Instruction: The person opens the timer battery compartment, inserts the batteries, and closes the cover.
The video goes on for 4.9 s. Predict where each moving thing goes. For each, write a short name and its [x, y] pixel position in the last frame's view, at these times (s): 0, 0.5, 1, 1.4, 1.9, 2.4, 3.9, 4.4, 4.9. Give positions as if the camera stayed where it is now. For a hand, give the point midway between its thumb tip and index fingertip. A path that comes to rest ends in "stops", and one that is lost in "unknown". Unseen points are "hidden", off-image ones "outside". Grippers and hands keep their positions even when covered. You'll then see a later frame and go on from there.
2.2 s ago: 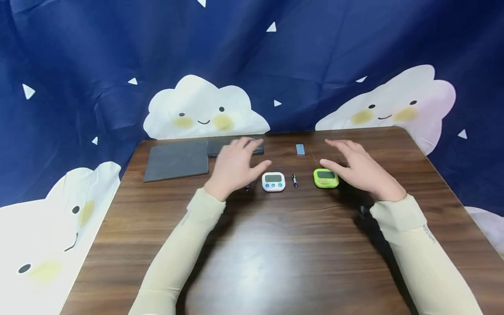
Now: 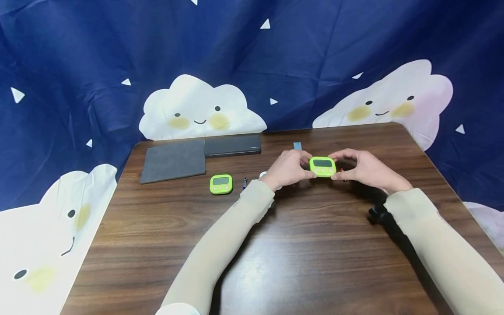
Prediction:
green digital timer: [322, 166] [283, 139] [256, 135] [256, 136] [256, 137] [249, 133] [250, 132] [253, 132] [254, 131]
left hand: [320, 167] [281, 141] [252, 137] [251, 138] [252, 138] [247, 131] stops
right hand: [334, 167] [298, 140] [274, 135] [273, 137] [272, 137] [266, 137] [267, 133] [270, 129] [272, 132]

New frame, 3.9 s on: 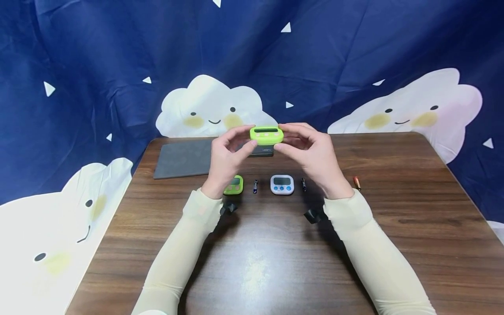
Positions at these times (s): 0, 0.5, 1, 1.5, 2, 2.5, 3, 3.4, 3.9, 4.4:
green digital timer: [266, 135] [269, 135] [271, 134] [274, 136] [275, 139] [272, 138] [272, 143] [276, 154] [269, 136] [268, 136]
green battery cover: hidden hidden hidden [275, 126] [275, 129] [272, 127] [273, 132] [281, 145] [277, 130] [276, 132]
left hand: [261, 134] [263, 137] [264, 136] [267, 134] [272, 140] [269, 139] [268, 144] [272, 152] [265, 138] [268, 139]
right hand: [282, 136] [286, 133] [288, 135] [289, 134] [290, 134] [288, 137] [287, 145] [288, 154] [280, 139] [278, 140]

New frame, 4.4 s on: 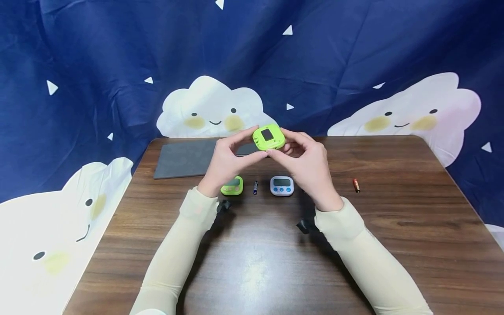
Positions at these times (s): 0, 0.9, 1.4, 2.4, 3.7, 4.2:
green digital timer: [269, 137] [268, 142] [269, 146] [277, 152] [275, 150] [274, 149]
green battery cover: [277, 133] [277, 140] [278, 144] [286, 150] [365, 209] [364, 213]
left hand: [269, 141] [268, 144] [270, 148] [278, 155] [276, 152] [275, 151]
right hand: [279, 141] [284, 143] [286, 143] [290, 146] [368, 202] [369, 209]

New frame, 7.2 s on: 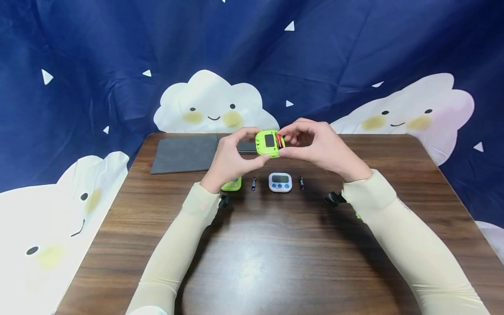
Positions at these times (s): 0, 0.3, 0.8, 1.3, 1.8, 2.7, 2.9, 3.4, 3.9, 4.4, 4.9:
right hand: [285, 145] [286, 147] [297, 131] [288, 141] [286, 142] [286, 142] [286, 141] [327, 159] [361, 203] [363, 209] [363, 211]

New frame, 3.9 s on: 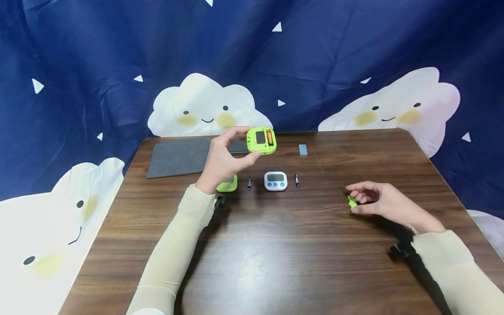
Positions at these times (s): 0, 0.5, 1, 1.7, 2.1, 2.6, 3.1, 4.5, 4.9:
green battery cover: [352, 203] [353, 204] [354, 204] [354, 201] [322, 173] [279, 136] [272, 137] [271, 140] [274, 145]
right hand: [354, 198] [357, 204] [357, 206] [357, 201] [328, 173] [287, 136] [278, 136] [279, 136] [281, 140]

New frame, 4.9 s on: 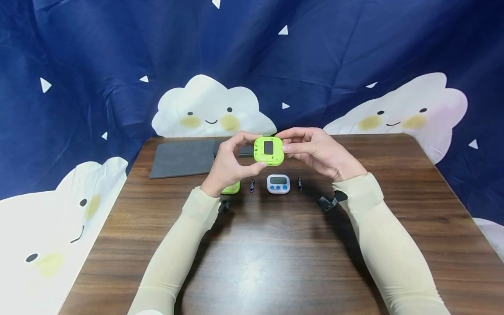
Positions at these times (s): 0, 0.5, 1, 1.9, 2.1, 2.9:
green digital timer: [269, 151] [266, 144] [266, 143] [272, 140] [273, 141] [274, 144]

